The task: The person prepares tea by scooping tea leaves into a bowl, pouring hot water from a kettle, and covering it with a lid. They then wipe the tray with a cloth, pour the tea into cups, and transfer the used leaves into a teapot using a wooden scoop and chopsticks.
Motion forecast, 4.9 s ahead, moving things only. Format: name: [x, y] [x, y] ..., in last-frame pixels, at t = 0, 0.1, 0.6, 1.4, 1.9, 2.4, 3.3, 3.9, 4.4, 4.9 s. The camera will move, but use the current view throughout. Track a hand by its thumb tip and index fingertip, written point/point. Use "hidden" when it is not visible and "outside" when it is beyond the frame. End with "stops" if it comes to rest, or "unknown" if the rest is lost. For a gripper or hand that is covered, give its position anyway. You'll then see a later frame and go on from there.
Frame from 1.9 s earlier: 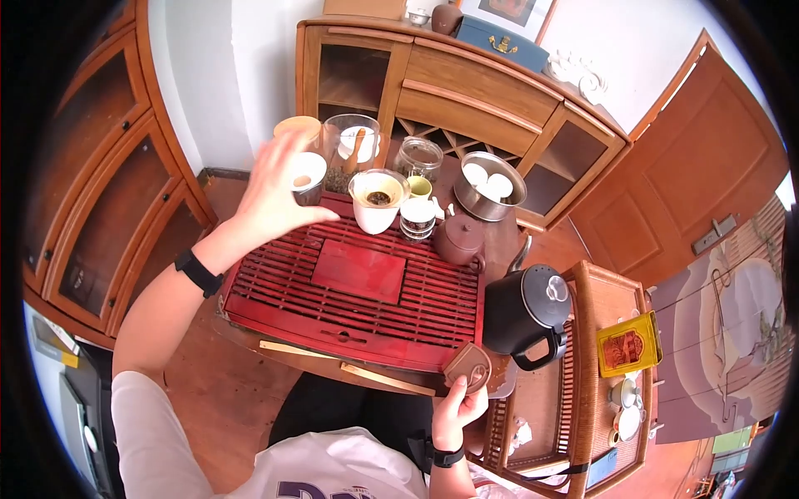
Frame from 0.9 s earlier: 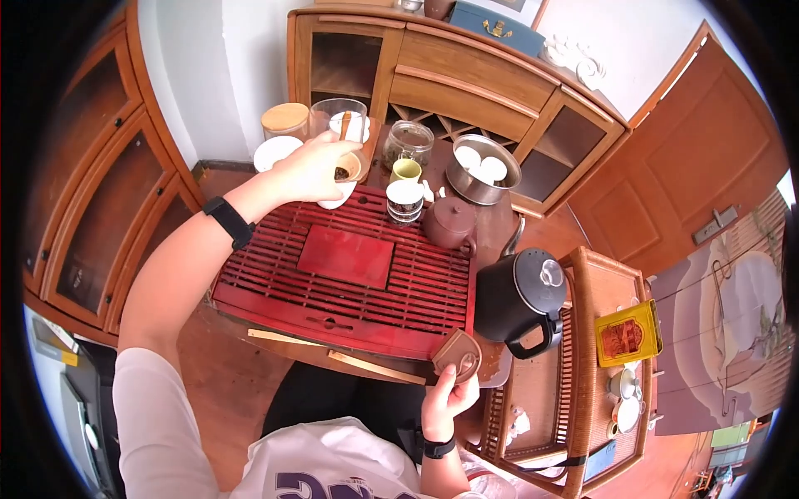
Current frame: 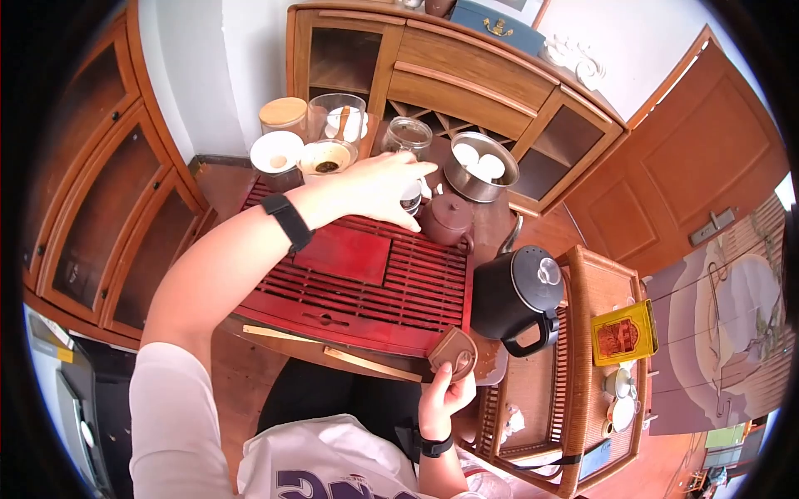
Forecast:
folded brown tea cloth: [453, 353] [453, 353] [453, 353] [449, 345] [390, 189] [368, 198] [335, 259] [329, 233] [321, 220] [301, 277]
stack of patterned teacups: [411, 200] [411, 200] [398, 206] [280, 225] [272, 219] stops
left hand: [408, 226]/[432, 167] [403, 233]/[427, 185] [382, 216]/[404, 193] [271, 243]/[284, 212] [272, 261]/[282, 190] [295, 329]/[292, 296] [296, 290]/[296, 268] [295, 290]/[294, 270] [293, 289]/[285, 278] [289, 290]/[283, 280]
right hand: [448, 363]/[447, 355] [449, 362]/[447, 357] [448, 362]/[446, 355] [446, 357]/[448, 347] [401, 202]/[399, 199] [377, 208]/[371, 204] [348, 259]/[343, 244] [345, 254]/[346, 245] [339, 236]/[333, 229] [330, 288]/[315, 269]

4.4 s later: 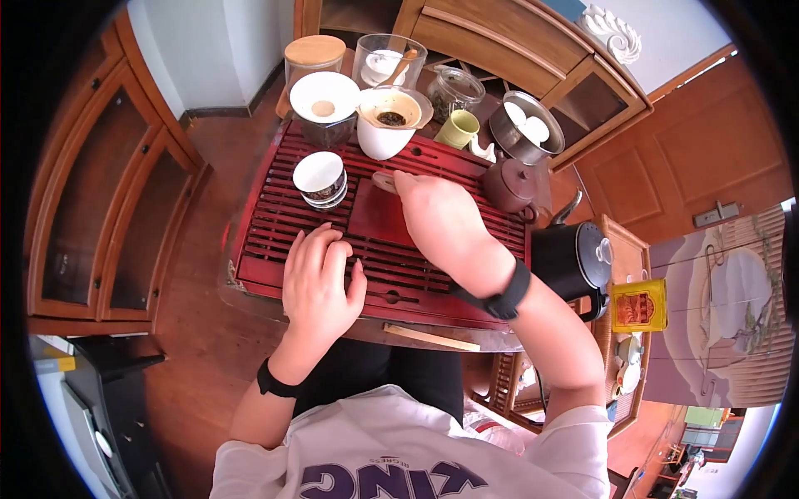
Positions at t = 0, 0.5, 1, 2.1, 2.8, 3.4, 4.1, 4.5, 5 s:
folded brown tea cloth: [386, 182] [367, 253] [442, 223] [460, 161] [413, 227] hidden hidden hidden hidden
left hand: [351, 264]/[345, 254] [347, 266]/[343, 257] [347, 265]/[345, 257] [345, 267]/[346, 257] [365, 270]/[365, 245] [402, 331]/[423, 307] [358, 279]/[383, 258] [354, 272]/[380, 248] [351, 311]/[373, 284]
right hand: [410, 203]/[400, 193] [404, 265]/[384, 242] [463, 246]/[454, 230] [464, 183]/[454, 173] [435, 250]/[424, 231] [421, 345]/[426, 316] [379, 298]/[384, 270] [375, 286]/[382, 256] [363, 327]/[374, 290]

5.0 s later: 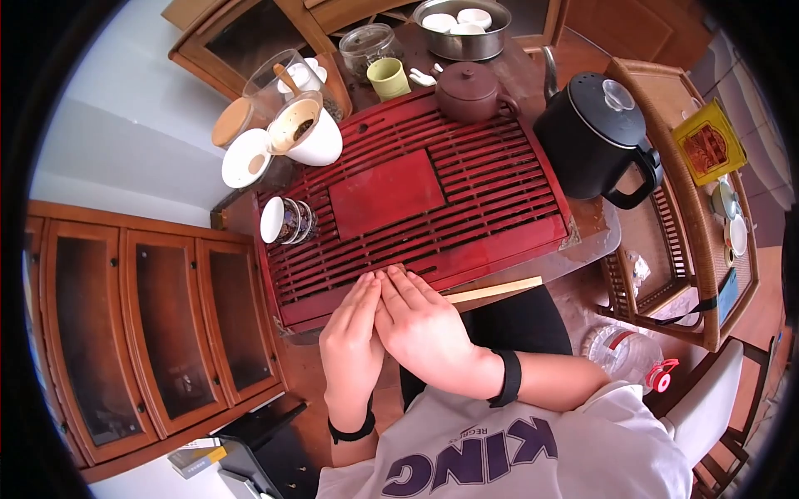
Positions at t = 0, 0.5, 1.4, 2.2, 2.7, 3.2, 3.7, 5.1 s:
folded brown tea cloth: hidden [338, 260] [331, 290] [548, 221] [460, 259] [532, 240] [567, 220] [427, 213]
left hand: [373, 311]/[375, 279] [337, 314]/[304, 286] [328, 308]/[313, 283] [383, 278]/[376, 248] [382, 277]/[378, 248] unknown
right hand: [389, 320]/[381, 283] [361, 285]/[349, 258] [346, 296]/[344, 280] [551, 224]/[562, 202] [472, 261]/[476, 235] [539, 242]/[543, 217] [576, 223]/[581, 201] [437, 216]/[445, 195]

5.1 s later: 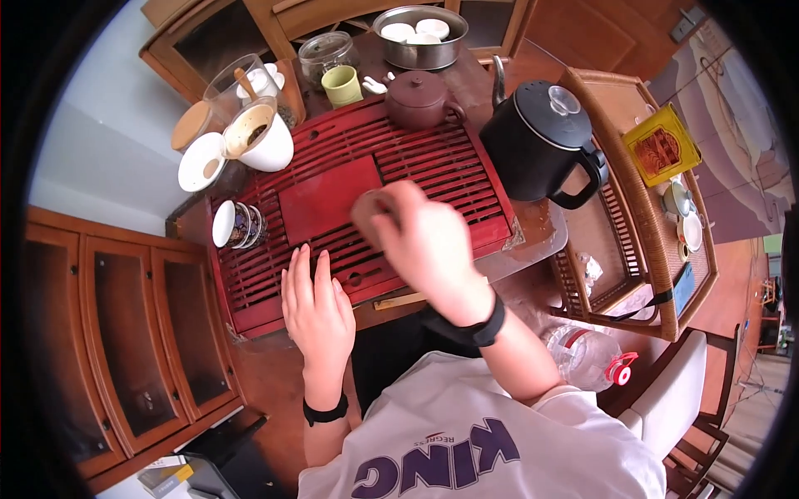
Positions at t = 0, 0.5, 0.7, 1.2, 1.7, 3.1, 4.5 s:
folded brown tea cloth: [372, 216] [457, 170] [387, 185] [449, 162] [408, 201] [471, 214] [494, 211]
brown clay teapot: [418, 100] [418, 100] [418, 100] [418, 100] [418, 100] [418, 100] [349, 154]
right hand: [382, 218]/[390, 198] [457, 169]/[474, 152] [396, 186]/[412, 167] [453, 163]/[471, 146] [421, 206]/[432, 185] [477, 218]/[493, 196] [497, 222]/[515, 206]

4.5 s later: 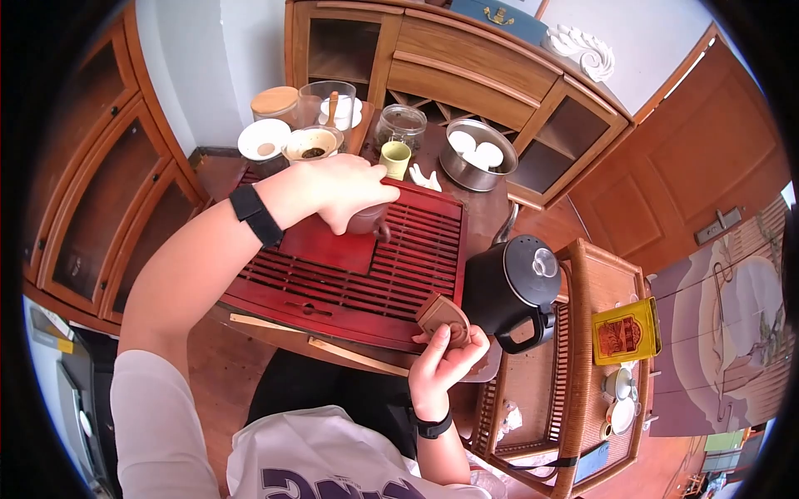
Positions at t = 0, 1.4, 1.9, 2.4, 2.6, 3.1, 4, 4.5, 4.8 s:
brown clay teapot: [366, 216] [349, 241] stops
left hand: [339, 222]/[380, 198] [391, 184]/[396, 181] [376, 193]/[378, 193] [384, 221]/[386, 221] [384, 232]/[385, 231] [419, 188]/[416, 189] [398, 242]/[400, 237] [435, 190]/[432, 191] [430, 203]/[425, 201]
right hand: [441, 330]/[461, 325] [404, 192]/[402, 195] [404, 208]/[399, 205] [411, 236]/[411, 234] [414, 248]/[411, 248] [445, 207]/[441, 209] [433, 267]/[428, 269] [453, 218]/[449, 219] [440, 230]/[436, 233]

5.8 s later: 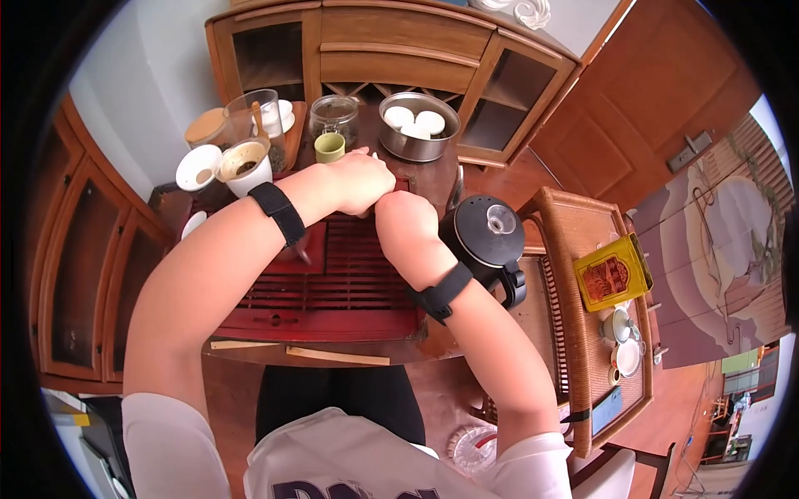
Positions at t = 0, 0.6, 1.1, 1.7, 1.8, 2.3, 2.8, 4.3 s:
left hand: [360, 208]/[364, 199] [350, 259]/[353, 256] [347, 285]/[344, 283] [332, 228]/[331, 226] [334, 241]/[333, 239] [376, 220]/[372, 221] [371, 224]/[370, 224] [399, 185]/[399, 188]
right hand: [390, 225]/[386, 225] [390, 277]/[387, 280] [394, 297]/[390, 299] [376, 231]/[373, 235] [379, 245]/[375, 249] [407, 236]/[405, 235] [403, 250]/[398, 251] [353, 365]/[348, 341]

